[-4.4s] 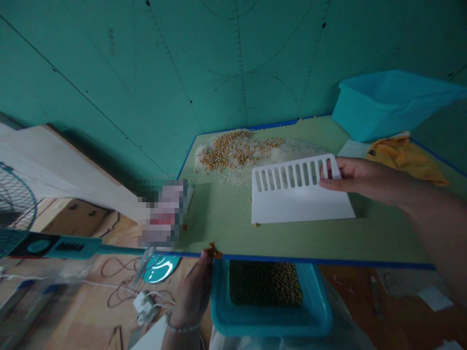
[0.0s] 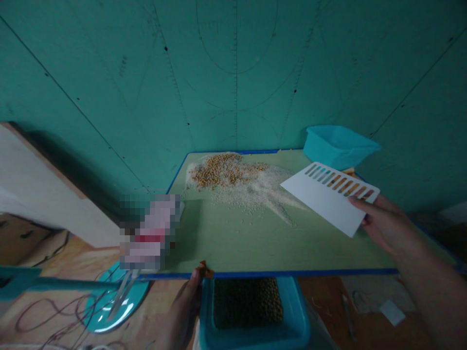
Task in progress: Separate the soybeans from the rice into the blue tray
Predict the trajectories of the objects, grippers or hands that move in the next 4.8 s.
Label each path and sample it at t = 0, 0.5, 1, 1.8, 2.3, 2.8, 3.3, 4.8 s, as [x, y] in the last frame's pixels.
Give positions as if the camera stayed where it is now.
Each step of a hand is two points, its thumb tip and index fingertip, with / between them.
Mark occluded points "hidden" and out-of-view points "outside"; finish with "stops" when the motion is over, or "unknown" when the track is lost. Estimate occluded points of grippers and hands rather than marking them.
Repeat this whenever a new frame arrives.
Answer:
white slotted plastic scraper: [331, 196] [323, 196] [320, 199] [308, 206] [304, 216] [304, 239] [256, 211] [242, 264]
right hand: [342, 196]/[346, 188] [334, 198]/[337, 191] [332, 201]/[335, 195] [323, 208]/[323, 201] [325, 219]/[320, 207] [330, 242]/[311, 228] [272, 212]/[267, 204] [284, 266]/[276, 282]

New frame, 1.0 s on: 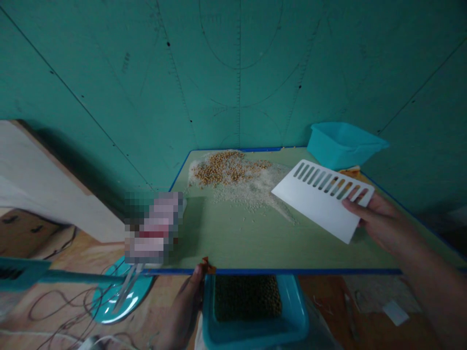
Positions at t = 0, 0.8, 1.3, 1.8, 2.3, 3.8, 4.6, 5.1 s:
white slotted plastic scraper: [324, 197] [312, 204] [307, 215] [307, 237] [258, 209] [244, 261] [281, 167] [304, 145]
right hand: [336, 199]/[339, 193] [327, 207]/[327, 199] [329, 217]/[324, 206] [334, 241]/[315, 227] [274, 210]/[270, 201] [286, 263]/[278, 279] [296, 175]/[293, 175] [311, 146]/[311, 146]

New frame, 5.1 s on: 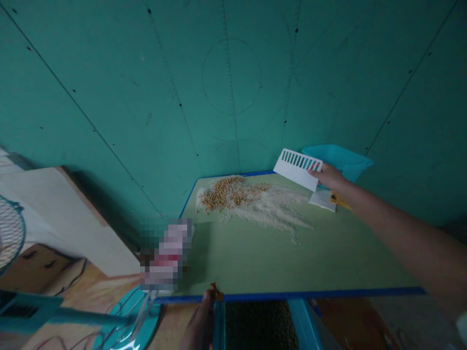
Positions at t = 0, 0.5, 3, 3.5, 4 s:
white slotted plastic scraper: [298, 168] [282, 176] hidden [212, 214] [267, 212]
right hand: [304, 169]/[304, 169] [288, 177]/[287, 175] unknown

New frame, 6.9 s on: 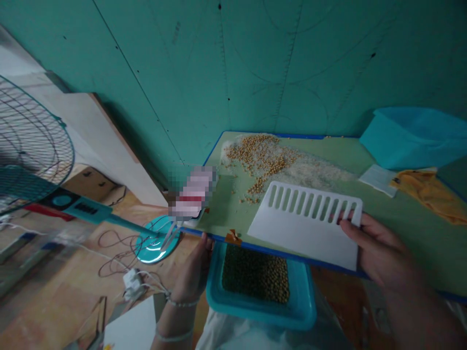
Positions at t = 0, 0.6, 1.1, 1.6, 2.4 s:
white slotted plastic scraper: [309, 223] [290, 224] [290, 164] [255, 170] [254, 191]
small batch of soybeans: [254, 191] [254, 191] [254, 191] [248, 198] [249, 216]
right hand: [333, 220]/[323, 218] [314, 220]/[307, 221] [313, 167]/[318, 158] [272, 167]/[274, 161] [273, 184]/[273, 177]

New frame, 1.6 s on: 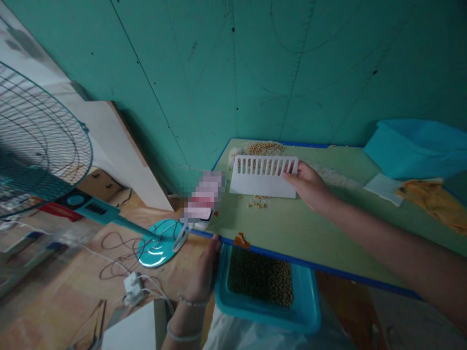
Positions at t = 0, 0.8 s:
white slotted plastic scraper: [264, 176] [263, 195]
small batch of soybeans: [258, 202] [260, 219]
right hand: [280, 174]/[282, 167] [282, 190]/[282, 183]

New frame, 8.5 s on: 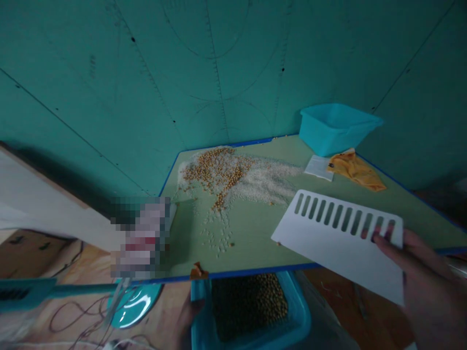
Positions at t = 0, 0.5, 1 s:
white slotted plastic scraper: hidden [303, 237] [282, 218]

